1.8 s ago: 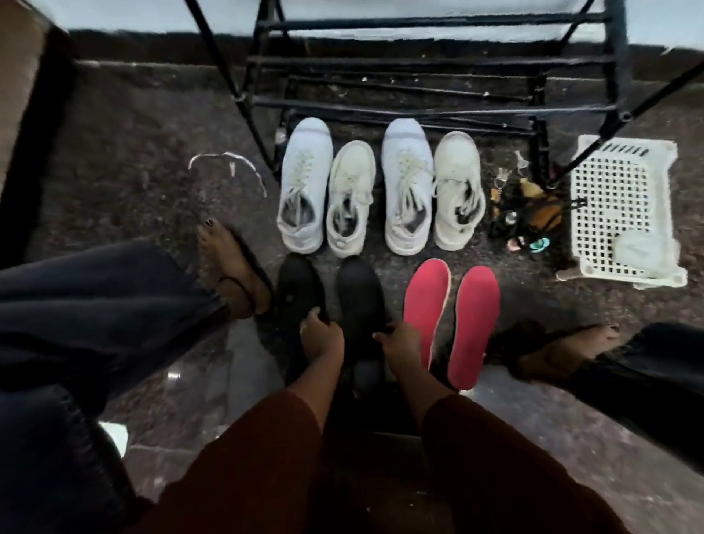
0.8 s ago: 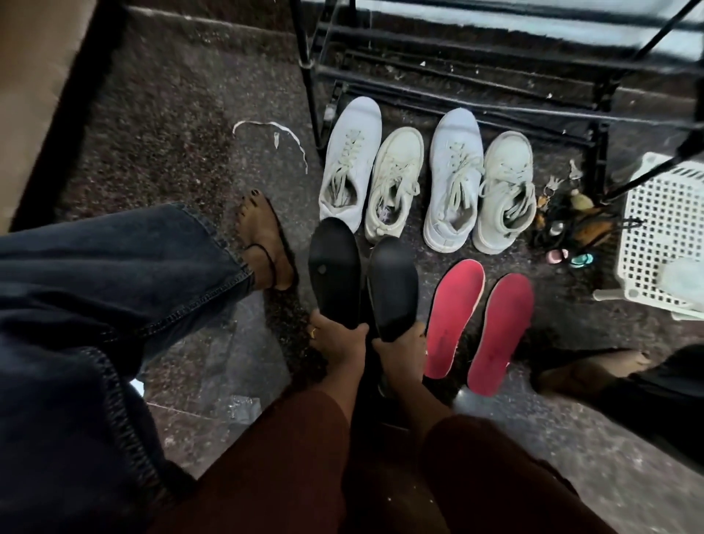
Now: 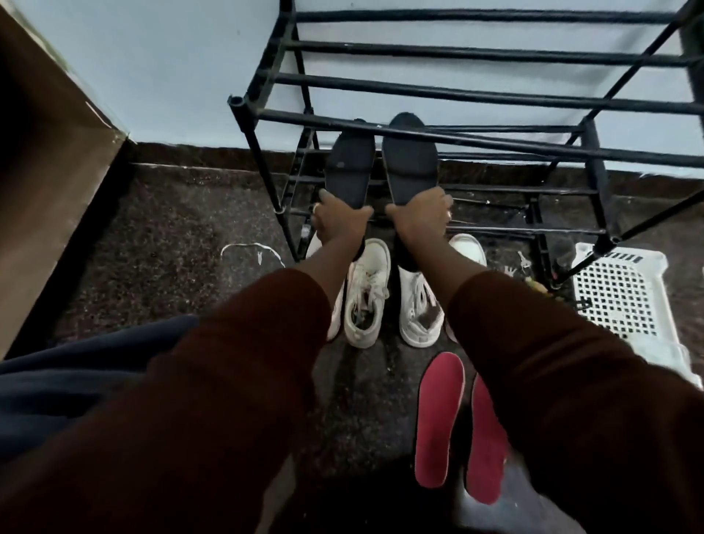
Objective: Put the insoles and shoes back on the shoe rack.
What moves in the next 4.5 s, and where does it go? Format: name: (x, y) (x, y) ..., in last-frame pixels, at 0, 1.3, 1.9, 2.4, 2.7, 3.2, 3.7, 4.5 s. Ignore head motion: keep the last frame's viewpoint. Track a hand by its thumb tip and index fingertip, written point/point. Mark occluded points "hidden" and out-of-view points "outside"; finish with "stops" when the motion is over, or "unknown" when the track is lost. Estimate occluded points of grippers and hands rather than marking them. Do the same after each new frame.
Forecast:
red insole: (438, 418) (438, 418) (439, 399) (439, 389) (446, 335) (482, 174) (484, 158) (482, 172)
red insole: (486, 443) (486, 443) (492, 411) (490, 400) (502, 347) (538, 179) (536, 163) (536, 180)
left hand: (368, 206)/(321, 192) (435, 370)/(402, 346) (453, 435)/(411, 409) (450, 431)/(415, 410) (458, 381)/(421, 357) (498, 206)/(460, 196) (496, 182)/(464, 176) (353, 322)/(334, 300)
right hand: (387, 204)/(432, 195) (466, 381)/(485, 382) (465, 439)/(506, 443) (464, 436)/(494, 439) (475, 389)/(506, 387) (518, 207)/(545, 205) (514, 191)/(549, 187) (404, 324)/(424, 307)

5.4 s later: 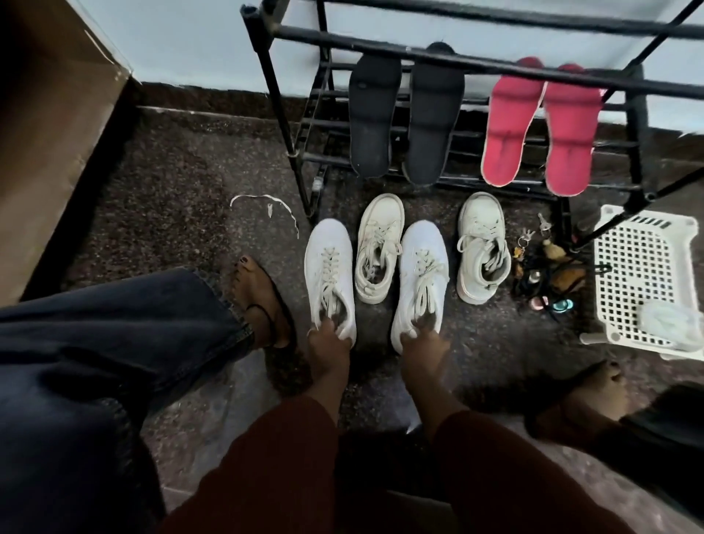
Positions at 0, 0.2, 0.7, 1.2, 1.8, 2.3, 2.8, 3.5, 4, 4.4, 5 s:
white sneaker: (330, 281) (328, 296) (329, 257) (347, 8) outside outside stops
white sneaker: (421, 284) (429, 303) (430, 290) outside outside outside stops
cream sneaker with pink heel stripe: (378, 248) (378, 248) (378, 248) (378, 248) (378, 248) (378, 248) (380, 241) (407, 285) (461, 273) (697, 122) outside
cream sneaker with pink heel stripe: (482, 248) (482, 248) (482, 248) (482, 248) (482, 248) (482, 248) (487, 243) (476, 295) (551, 287) outside outside
left hand: (347, 340)/(327, 319) (366, 386)/(347, 360) (347, 374)/(347, 359) (363, 134)/(335, 95) outside (405, 165)/(386, 115) (395, 295)/(371, 271) (418, 338)/(400, 342) (480, 358)/(470, 368) (683, 268)/(628, 249) outside
right hand: (408, 334)/(415, 333) (401, 360)/(408, 364) (381, 379)/(381, 389) (464, 121)/(495, 114) outside (441, 163)/(490, 111) (463, 298)/(489, 274) (444, 339)/(456, 337) (490, 359)/(502, 359) outside outside

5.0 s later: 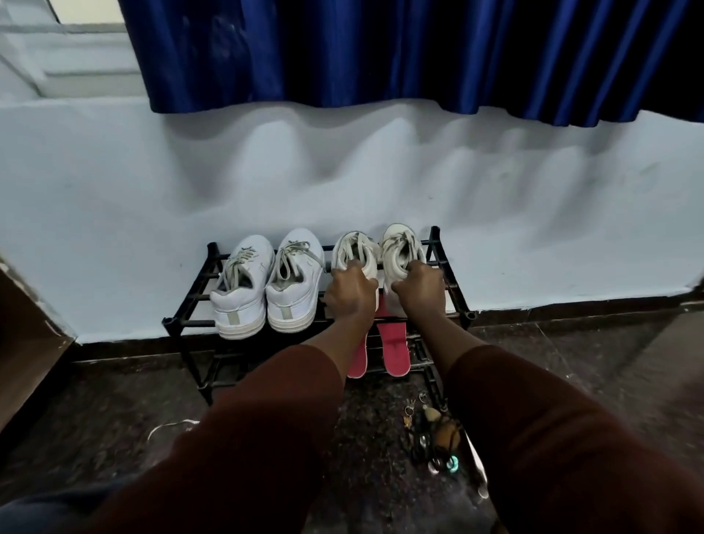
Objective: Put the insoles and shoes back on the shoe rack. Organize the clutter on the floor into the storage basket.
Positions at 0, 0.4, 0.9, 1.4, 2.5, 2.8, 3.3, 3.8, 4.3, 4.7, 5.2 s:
cream sneaker with pink heel stripe: (403, 257) (402, 259) (403, 273) stops
black shoelace: (437, 436) (437, 436) (437, 436) (437, 436) (433, 420) (411, 401) (420, 390) (428, 394) (419, 404) (420, 396) (414, 386)
left hand: (368, 280)/(356, 269) (375, 289)/(357, 280) (402, 334)/(379, 316) (384, 446)/(382, 439) (394, 448)/(395, 444) (409, 410)/(406, 401) (380, 405)/(381, 407) (364, 415)/(371, 417) (411, 406)/(413, 409) (405, 401)/(407, 402) (395, 388)/(402, 390)
right hand: (403, 288)/(408, 285) (399, 292)/(406, 280) (426, 351)/(424, 325) (450, 468)/(448, 453) (394, 427)/(393, 430) (409, 393)/(409, 395) (449, 361)/(448, 363) (438, 385)/(440, 379) (414, 397)/(417, 393) (429, 381)/(429, 379) (429, 386)/(417, 382)

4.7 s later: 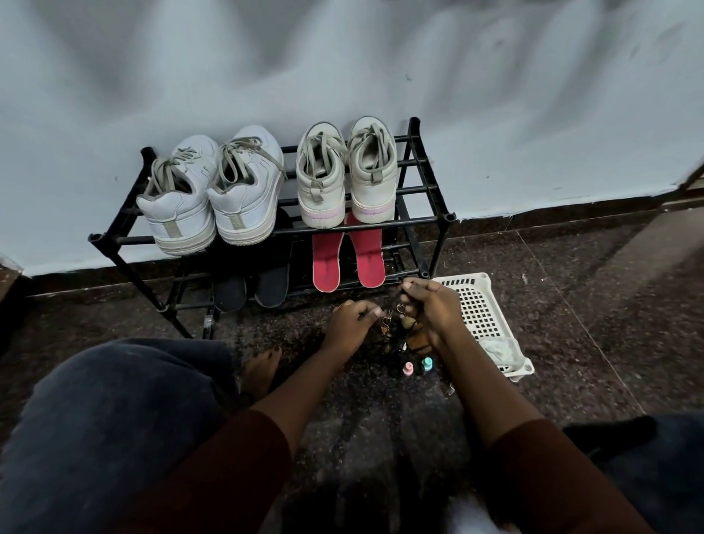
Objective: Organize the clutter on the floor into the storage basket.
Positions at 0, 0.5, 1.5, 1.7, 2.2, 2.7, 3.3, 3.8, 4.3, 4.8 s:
black shoelace: (394, 303) (387, 293) (391, 290) (395, 286) (388, 286) (404, 287) (398, 284) (390, 284) (390, 281) (404, 281)
left hand: (377, 309)/(380, 311) (366, 297)/(374, 299) (389, 285)/(386, 293) (375, 286)/(369, 297) (385, 281)/(385, 290) (371, 282)/(370, 293) (374, 274)/(369, 287) (384, 275)/(377, 290) (385, 271)/(377, 286) (377, 279)/(368, 289)
right hand: (403, 287)/(402, 284) (402, 292)/(389, 289) (388, 295)/(385, 293) (409, 287)/(408, 286) (391, 292)/(388, 294) (430, 287)/(428, 292) (421, 290)/(416, 292) (395, 285)/(393, 288) (394, 290)/(391, 279) (425, 282)/(421, 286)

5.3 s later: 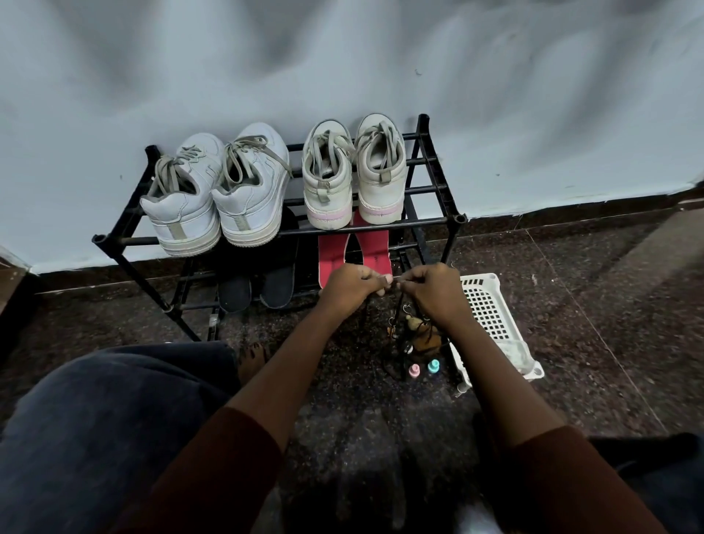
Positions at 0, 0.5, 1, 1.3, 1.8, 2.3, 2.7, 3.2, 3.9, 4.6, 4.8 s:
black shoelace: (396, 286) (409, 287) (405, 284) (400, 286) (398, 285) (410, 292) (399, 280) (398, 275) (397, 277) (401, 281) (393, 277)
left hand: (392, 277)/(385, 295) (386, 276)/(380, 292) (382, 275)/(376, 290) (384, 274)/(379, 283) (378, 275)/(378, 277) (369, 251)/(355, 240) (379, 263)/(378, 249) (383, 263)/(387, 258) (391, 272)/(393, 264) (319, 236)/(323, 230) (383, 251)/(394, 247)
right hand: (402, 284)/(399, 284) (422, 294)/(420, 289) (422, 289)/(420, 294) (411, 297)/(409, 289) (409, 290)/(407, 295) (411, 285)/(396, 273) (398, 268)/(404, 269) (401, 261)/(403, 261) (390, 268)/(408, 268) (413, 285)/(401, 279) (396, 275)/(392, 270)

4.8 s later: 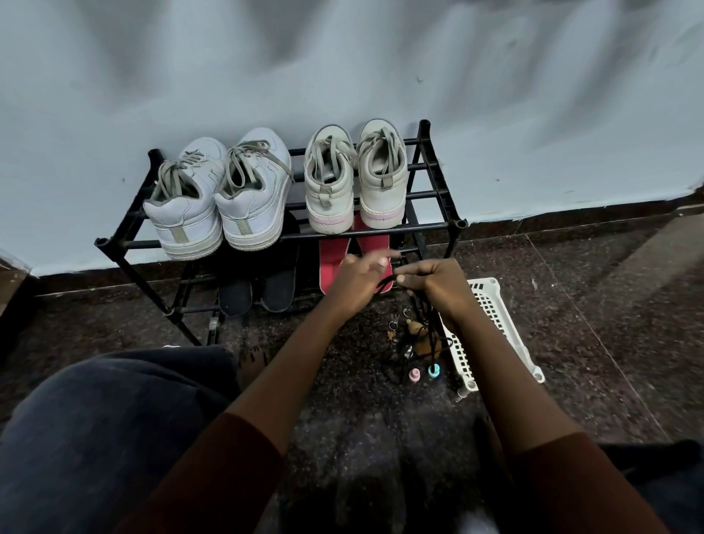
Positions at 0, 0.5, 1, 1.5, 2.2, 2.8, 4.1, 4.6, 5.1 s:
black shoelace: (394, 282) (395, 279) (394, 288) (394, 285) (395, 284) (397, 279) (390, 290) (375, 279) (402, 293)
left hand: (384, 255)/(396, 252) (350, 264)/(352, 276) (382, 275)/(383, 294) (387, 271)/(395, 271) (384, 268)/(393, 269) (371, 272)/(376, 276) (394, 269)/(406, 278) (358, 241)/(371, 234) (368, 245)/(380, 236)
right hand: (397, 280)/(393, 275) (420, 282)/(413, 281) (400, 283)/(397, 281) (397, 284)/(393, 279) (404, 282)/(399, 279) (420, 277)/(414, 276) (406, 270)/(420, 258) (383, 282)/(381, 303) (393, 282)/(382, 292)

